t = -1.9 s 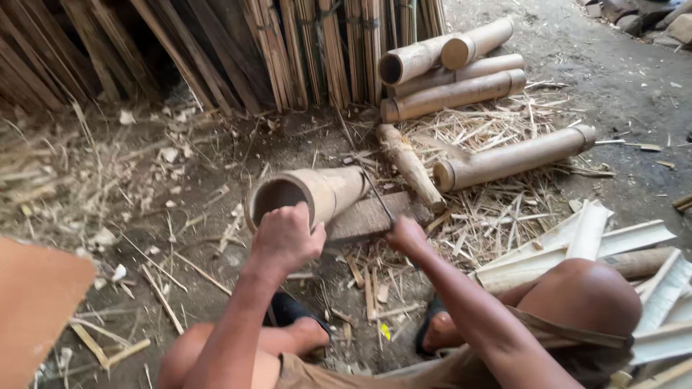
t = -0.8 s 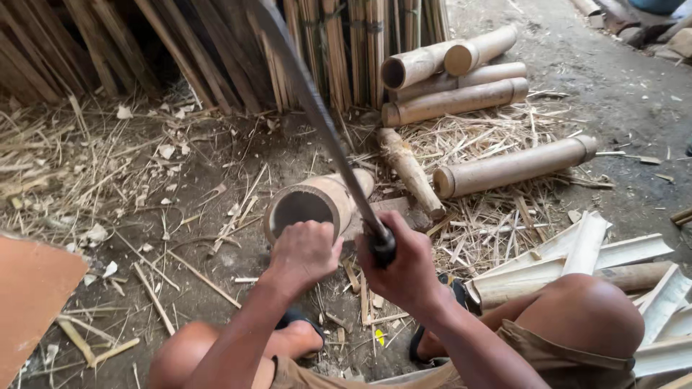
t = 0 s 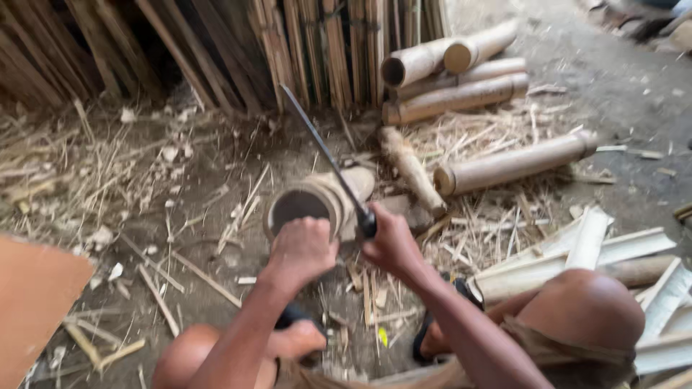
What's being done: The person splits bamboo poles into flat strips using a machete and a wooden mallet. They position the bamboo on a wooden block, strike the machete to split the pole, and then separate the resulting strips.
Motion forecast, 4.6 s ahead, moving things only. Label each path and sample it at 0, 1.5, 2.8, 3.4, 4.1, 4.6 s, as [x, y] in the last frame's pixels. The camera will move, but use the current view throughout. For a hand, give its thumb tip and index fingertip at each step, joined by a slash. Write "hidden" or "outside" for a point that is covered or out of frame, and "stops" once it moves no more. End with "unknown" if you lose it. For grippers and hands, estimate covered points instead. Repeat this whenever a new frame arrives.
machete with black handle: [328, 158] [308, 130] [388, 215] [353, 173] [342, 202] [322, 186]
left hand: [339, 238]/[323, 242] [341, 234]/[327, 242] [325, 233]/[303, 238] [334, 247]/[315, 251] [340, 266]/[326, 275] [338, 265]/[322, 271]
right hand: [363, 232]/[364, 220] [353, 238]/[363, 226] [394, 249]/[398, 245] [374, 233]/[381, 231] [367, 255]/[367, 242] [365, 253]/[362, 237]

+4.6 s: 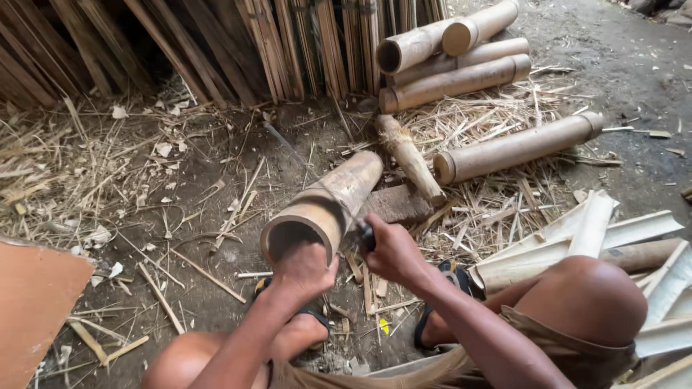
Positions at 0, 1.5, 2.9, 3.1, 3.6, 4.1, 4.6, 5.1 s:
hollow bamboo tube: [328, 205] [329, 206] [319, 202] stops
machete with black handle: [321, 183] [333, 177] [336, 190] [352, 194] [361, 193] [316, 183] [288, 203] [294, 194]
left hand: [339, 261]/[324, 268] [343, 247]/[329, 257] [335, 237]/[319, 246] [323, 227]/[315, 236] [328, 249]/[312, 256] [320, 274]/[313, 270] [322, 271]/[314, 268] [320, 266]/[314, 265]
right hand: [366, 249]/[363, 233] [367, 245]/[371, 234] [366, 240]/[372, 235] [372, 243]/[378, 240] [378, 247]/[383, 241] [356, 244]/[360, 238] [355, 255]/[356, 240] [354, 249]/[356, 245]

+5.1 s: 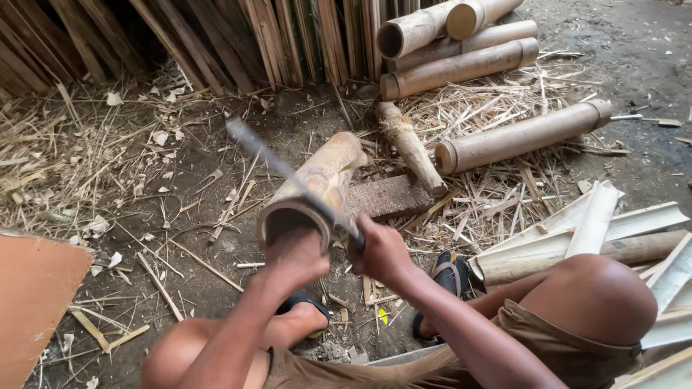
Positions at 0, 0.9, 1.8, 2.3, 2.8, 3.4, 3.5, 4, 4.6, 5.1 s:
hollow bamboo tube: [317, 187] [318, 187] [310, 191] [311, 177] [325, 187] [328, 187] [328, 186] [321, 186] [332, 184] [340, 187]
machete with black handle: [296, 182] [354, 174] [333, 185] [369, 161] [358, 177] [299, 187] [315, 169] [340, 171] [362, 168] [304, 192]
left hand: [324, 254]/[318, 252] [332, 247]/[320, 251] [329, 240]/[319, 242] [314, 218]/[301, 216] [335, 242]/[326, 246] [339, 241]/[328, 241] [339, 239]/[328, 238] [334, 235]/[321, 235] [329, 237]/[319, 241] [333, 252]/[325, 257]
right hand: [358, 236]/[360, 232] [371, 227]/[373, 224] [359, 240]/[366, 237] [381, 228]/[386, 224] [374, 227]/[376, 224] [359, 241]/[363, 231] [366, 238]/[368, 230] [365, 228]/[370, 225] [382, 232]/[385, 224] [374, 248]/[374, 235]

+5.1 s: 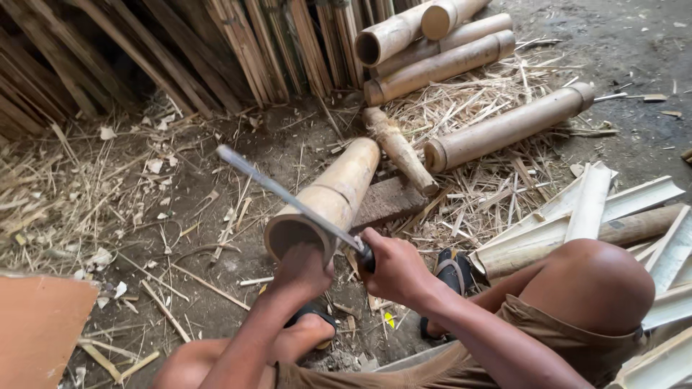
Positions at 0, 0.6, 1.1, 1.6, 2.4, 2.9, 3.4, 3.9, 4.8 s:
hollow bamboo tube: [330, 194] [331, 192] [324, 191] [323, 189] [308, 182] [327, 192] [324, 191] [324, 190] [321, 183]
machete with black handle: [294, 203] [354, 164] [333, 169] [312, 184] [359, 166] [325, 174] [294, 191] [320, 182] [310, 176]
left hand: [329, 261]/[322, 266] [340, 252]/[334, 256] [331, 248]/[327, 251] [327, 244]/[318, 244] [304, 224]/[292, 216] [337, 247]/[323, 252] [333, 248]/[323, 249] [328, 242]/[317, 240] [326, 236]/[314, 234]
right hand: [369, 252]/[368, 239] [381, 223]/[383, 223] [369, 239]/[373, 231] [366, 247]/[367, 233] [384, 236]/[387, 232] [360, 239]/[366, 231] [362, 252]/[361, 235] [372, 234]/[373, 226] [357, 242]/[358, 228]

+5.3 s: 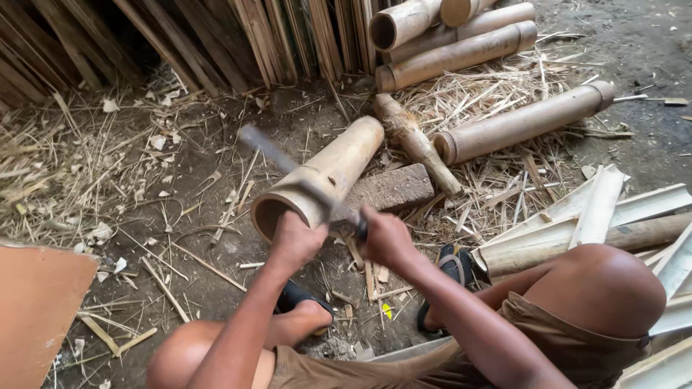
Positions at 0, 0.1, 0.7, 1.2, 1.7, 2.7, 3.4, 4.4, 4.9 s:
hollow bamboo tube: [323, 176] [321, 177] [315, 180] [339, 183] [336, 179] [330, 183] stops
machete with black handle: [305, 180] [344, 163] [361, 166] [326, 172] [314, 173] [336, 165] [320, 170] [331, 181] [303, 186]
left hand: [327, 219]/[316, 214] [326, 221]/[314, 218] [305, 201]/[301, 203] [344, 247]/[335, 250] [340, 242]/[332, 240] [335, 239]/[326, 229] [334, 233]/[325, 214] [330, 223]/[324, 211] [333, 229]/[319, 228]
right hand: [363, 227]/[365, 217] [376, 220]/[378, 211] [385, 232]/[389, 223] [370, 237]/[371, 227] [366, 242]/[367, 232] [367, 230]/[369, 222] [363, 229]/[364, 220] [376, 229]/[376, 222] [368, 243]/[371, 235]

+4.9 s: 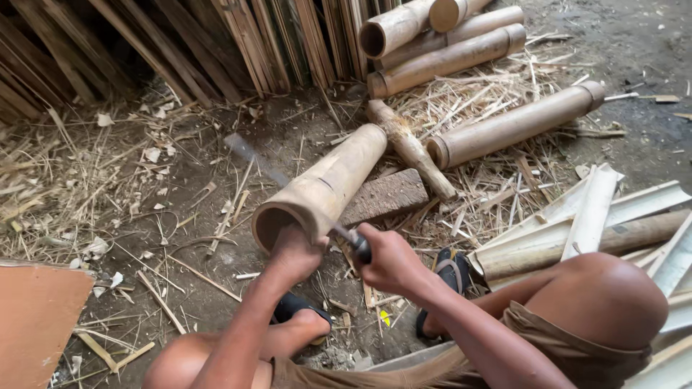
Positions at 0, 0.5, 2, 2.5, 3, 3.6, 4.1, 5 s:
hollow bamboo tube: [323, 187] [327, 193] [327, 190] [323, 191] [328, 190] [327, 191] [329, 188] [271, 171]
machete with black handle: [297, 196] [326, 189] [322, 181] [297, 207] [311, 195] [300, 207] [326, 185] [396, 191]
left hand: [328, 237]/[315, 237] [327, 246]/[317, 244] [321, 254]/[315, 255] [321, 253]/[315, 251] [319, 260]/[316, 264] [315, 258]/[313, 260] [316, 254]/[312, 259] [230, 166]/[221, 152]
right hand: [363, 250]/[366, 242] [362, 242]/[362, 230] [363, 240]/[365, 233] [361, 245]/[358, 235] [368, 242]/[372, 242] [367, 246]/[365, 234] [372, 239]/[374, 236] [398, 238]/[401, 243]

